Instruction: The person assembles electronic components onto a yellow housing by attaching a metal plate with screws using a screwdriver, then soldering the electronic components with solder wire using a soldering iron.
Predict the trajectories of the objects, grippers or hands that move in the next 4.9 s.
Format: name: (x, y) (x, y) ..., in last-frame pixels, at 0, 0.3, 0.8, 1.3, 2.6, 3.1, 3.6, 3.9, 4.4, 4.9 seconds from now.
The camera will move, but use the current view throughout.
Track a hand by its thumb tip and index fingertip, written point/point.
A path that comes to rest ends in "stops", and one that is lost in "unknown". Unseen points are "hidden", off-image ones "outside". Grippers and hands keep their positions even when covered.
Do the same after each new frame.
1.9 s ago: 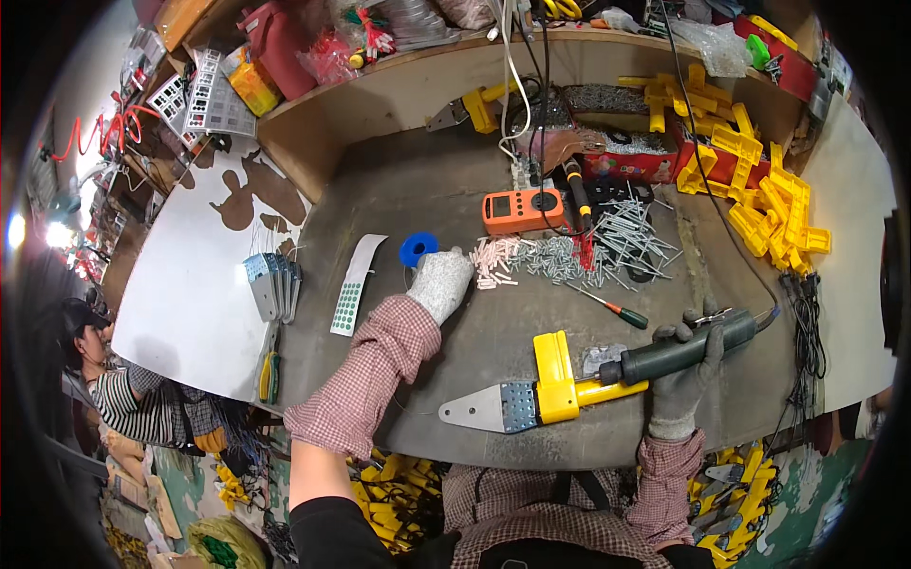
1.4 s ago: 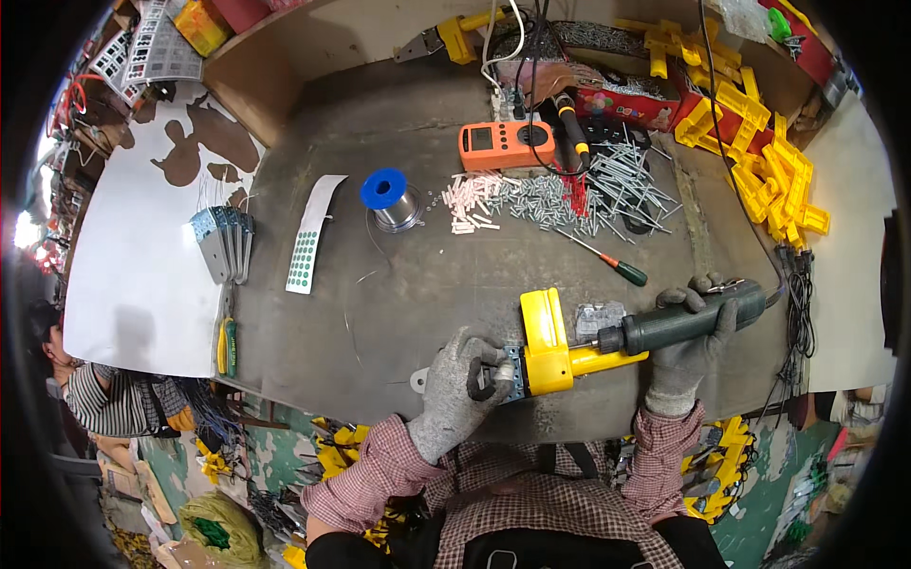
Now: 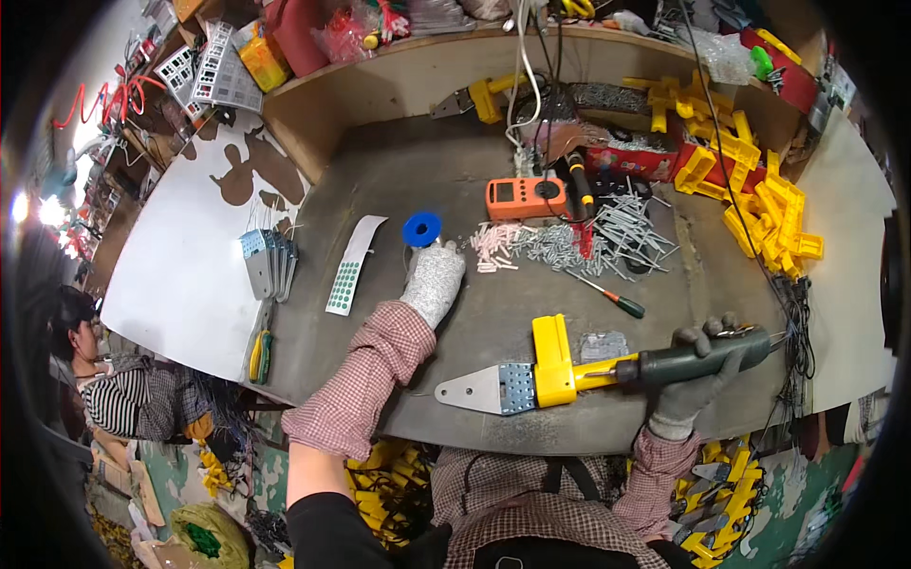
dark green electric screwdriver: (695, 360) (686, 369) (676, 370) (674, 368) (744, 307) stops
yellow housing with metal plate: (554, 378) (554, 378) (553, 379) (551, 379) (554, 382) (551, 361) (524, 387) stops
black power cord: hidden hidden hidden hidden hidden hidden hidden (824, 298) (693, 286) (675, 286)
left hand: (446, 271)/(447, 265) (457, 268)/(456, 257) (520, 410)/(511, 398) (526, 409)/(518, 397) (489, 274)/(486, 264) (512, 263)/(521, 244) (505, 250)/(501, 236) (503, 284)/(504, 270) (490, 359)/(493, 352) (540, 334)/(549, 305)
right hand: (740, 353)/(730, 319) (731, 365)/(723, 330) (732, 360)/(718, 336) (726, 355)/(711, 338) (609, 392)/(584, 374) (633, 381)/(620, 357) (793, 316)/(801, 303) (812, 288)/(816, 269) (690, 371)/(677, 344) (574, 328)/(567, 325)

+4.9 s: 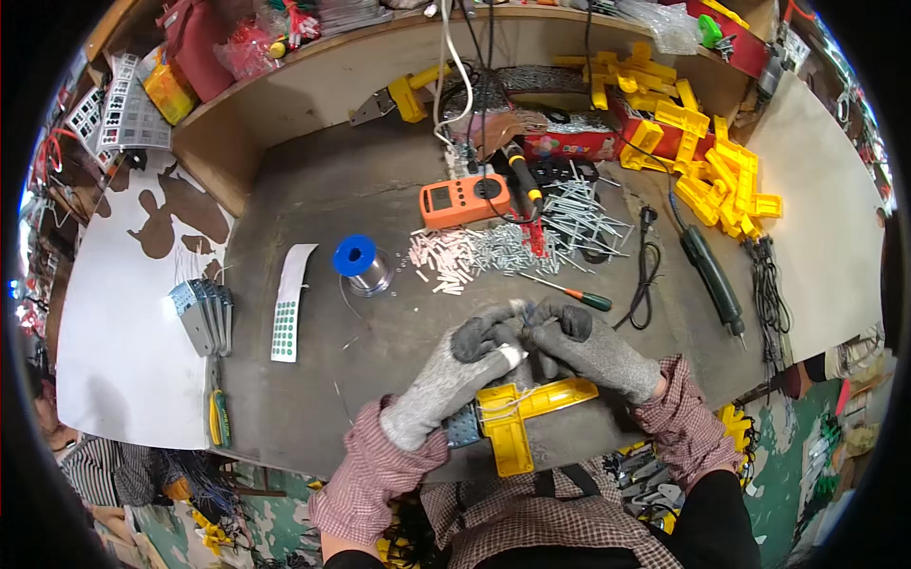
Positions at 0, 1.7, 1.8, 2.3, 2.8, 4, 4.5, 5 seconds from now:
small white insulating sleeve: hidden (494, 336) (501, 342) (519, 342) (533, 373) hidden (599, 338) (599, 338)
left hand: (507, 354)/(510, 317) (493, 341)/(491, 333) (496, 347)/(497, 337) (452, 303)/(454, 288) (490, 343)/(494, 325) (516, 368)/(508, 321) (452, 333)/(442, 339) (518, 240)/(498, 239)
right hand: (544, 340)/(534, 335) (532, 356)/(531, 343) (529, 354)/(526, 341) (533, 324)/(524, 318) (528, 351)/(522, 350) (527, 349)/(517, 317) (525, 363)/(515, 340) (533, 368)/(523, 344)

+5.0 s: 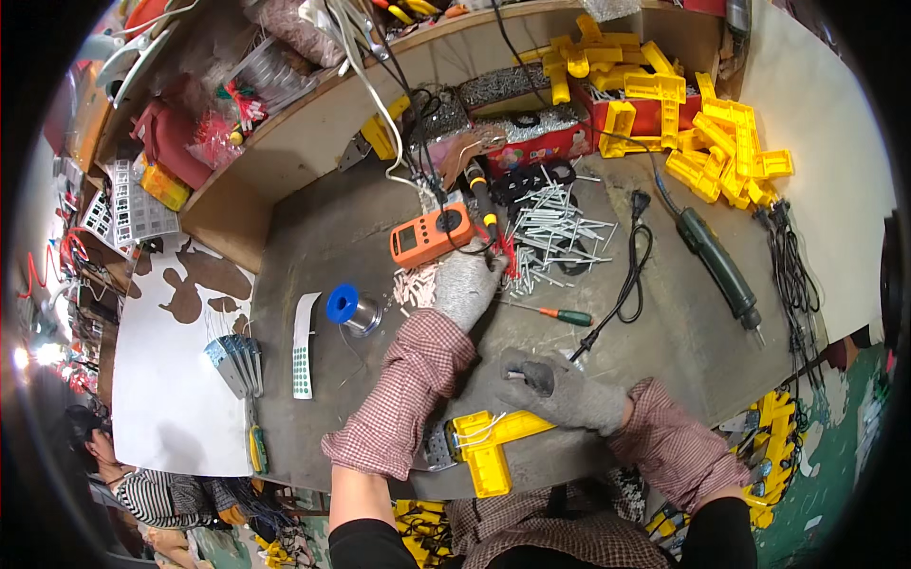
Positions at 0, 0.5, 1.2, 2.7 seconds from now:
small red-wired component: hidden (477, 292) (484, 372) (491, 386)
left hand: (498, 261)/(481, 262) (478, 301)/(478, 308) (482, 387)/(481, 369) (481, 402)/(483, 390)
right hand: (504, 394)/(498, 370) (512, 329)/(499, 344) (495, 376)/(495, 370) (501, 382)/(498, 377)

